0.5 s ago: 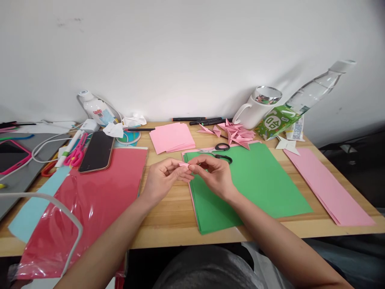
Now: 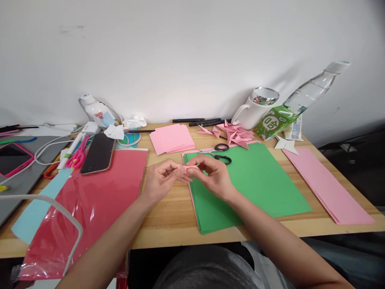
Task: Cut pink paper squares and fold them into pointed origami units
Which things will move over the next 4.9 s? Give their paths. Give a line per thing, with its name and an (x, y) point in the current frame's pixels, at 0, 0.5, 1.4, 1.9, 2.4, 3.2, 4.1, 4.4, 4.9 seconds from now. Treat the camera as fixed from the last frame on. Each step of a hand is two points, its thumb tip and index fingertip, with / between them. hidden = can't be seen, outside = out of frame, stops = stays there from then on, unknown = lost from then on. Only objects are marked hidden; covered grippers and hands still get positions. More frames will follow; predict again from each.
pink paper square: hidden hidden hidden hidden hidden hidden (171, 137) (165, 137) (192, 157)
left hand: (188, 169)/(185, 172) (192, 181)/(190, 160) (190, 169)/(191, 176) (195, 175)/(192, 179) (197, 177)/(191, 185) (188, 164)/(185, 172) (168, 162)/(170, 154) (164, 157)/(167, 148) (173, 161)/(180, 167)
right hand: (188, 170)/(187, 169) (185, 176)/(186, 174) (197, 158)/(188, 154) (186, 170)/(185, 169) (186, 172)/(196, 167) (193, 161)/(192, 158) (212, 143)/(213, 144) (196, 154)/(198, 148) (193, 163)/(196, 150)

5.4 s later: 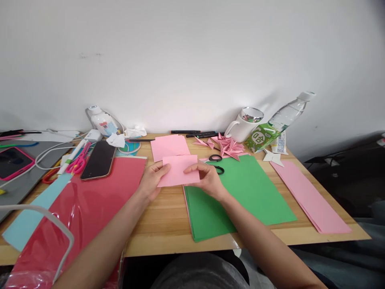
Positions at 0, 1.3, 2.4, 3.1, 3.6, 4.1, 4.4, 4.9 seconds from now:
left hand: (175, 164)/(175, 163) (180, 170)/(178, 164) stops
right hand: (184, 183)/(187, 175) (188, 170)/(192, 165) stops

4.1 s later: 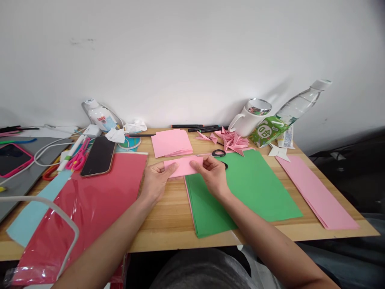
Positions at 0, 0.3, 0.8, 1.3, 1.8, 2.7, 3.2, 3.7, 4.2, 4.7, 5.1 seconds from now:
pink paper square: (183, 166) (183, 166) (184, 166) (183, 169) (186, 180) (184, 178) (182, 173) (180, 171) (178, 168) (176, 166) (175, 165)
left hand: (181, 165)/(180, 161) (180, 164)/(180, 161) (182, 165)/(181, 161) (182, 168)/(180, 166) (189, 177)/(179, 186) (189, 176)/(180, 183) (185, 171)/(181, 177) (184, 169)/(179, 174) (182, 166)/(176, 174) (179, 164)/(174, 173) (178, 163)/(173, 173)
right hand: (191, 164)/(195, 164) (191, 164)/(195, 162) (191, 164)/(195, 161) (190, 166)/(194, 164) (188, 169)/(188, 164) (194, 160)/(199, 169) (187, 169)/(192, 176) (185, 171)/(188, 179) (182, 172)/(187, 183) (181, 177)/(185, 182) (181, 176)/(186, 180)

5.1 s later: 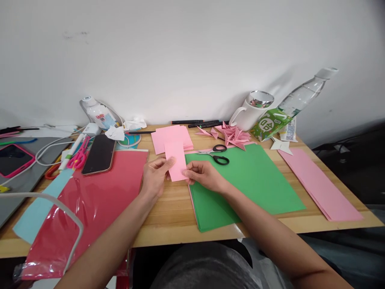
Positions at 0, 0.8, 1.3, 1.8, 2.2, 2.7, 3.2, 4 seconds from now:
pink paper square: (176, 161) (185, 178) (179, 168) (188, 166) (186, 159) (183, 158) (182, 159) (196, 164)
left hand: (178, 159)/(174, 168) (184, 166)/(181, 167) (176, 157)/(173, 159) (172, 161)/(173, 162) (191, 170)/(187, 162) (188, 166)/(183, 151) (183, 162)/(182, 156) (178, 171)/(194, 166)
right hand: (182, 172)/(186, 176) (188, 169)/(190, 173) (195, 155)/(192, 161) (196, 155)/(196, 161) (194, 156)/(191, 153) (184, 173)/(182, 156) (190, 161)/(188, 165) (203, 145)/(194, 153)

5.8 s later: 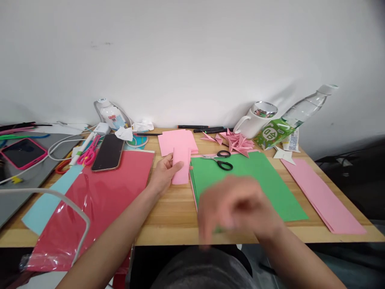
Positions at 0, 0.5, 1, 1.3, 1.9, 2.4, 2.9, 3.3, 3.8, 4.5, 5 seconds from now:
green paper stack: (245, 191) (245, 191) (248, 205) (249, 205) stops
left hand: (187, 163)/(185, 154) (187, 162)/(185, 154) (191, 166)/(189, 157) (188, 164)/(184, 156) (184, 159)/(183, 156) (187, 161)/(186, 159) (187, 162)/(185, 159) (186, 160)/(185, 160) (185, 159)/(183, 159) (185, 160)/(183, 160) (189, 164)/(187, 166)
right hand: (210, 182)/(204, 187) (204, 162)/(204, 169) (201, 169)/(200, 177) (184, 165)/(186, 168) (185, 170)/(187, 171) (186, 168)/(190, 171) (187, 168)/(190, 171) (187, 168)/(190, 171) (187, 168)/(188, 170) (187, 169)/(190, 171) (192, 162)/(193, 166)

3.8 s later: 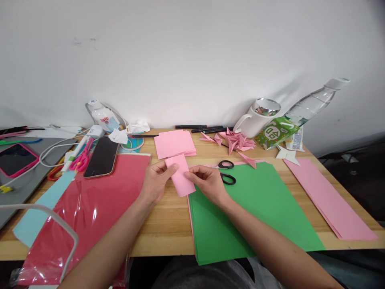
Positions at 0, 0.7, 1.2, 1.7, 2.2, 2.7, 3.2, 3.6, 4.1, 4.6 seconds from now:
pink paper square: (180, 175) (180, 175) (186, 170) (187, 170) (180, 163) (177, 157) (177, 157) (184, 165) (191, 180) (188, 195)
left hand: (182, 166)/(180, 164) (182, 166)/(180, 166) (187, 170)/(184, 172) (188, 171)/(184, 175) (182, 167)/(177, 170) (178, 163)/(176, 165) (179, 164)/(177, 167) (185, 169)/(179, 173) (190, 176)/(186, 183) (191, 189)/(185, 195)
right hand: (185, 175)/(186, 176) (184, 176)/(187, 177) (189, 169)/(191, 172) (190, 168)/(193, 171) (187, 172)/(188, 173) (187, 174)/(192, 174) (187, 174)/(193, 174) (186, 177)/(188, 171) (189, 175)/(192, 162) (188, 186)/(188, 182)

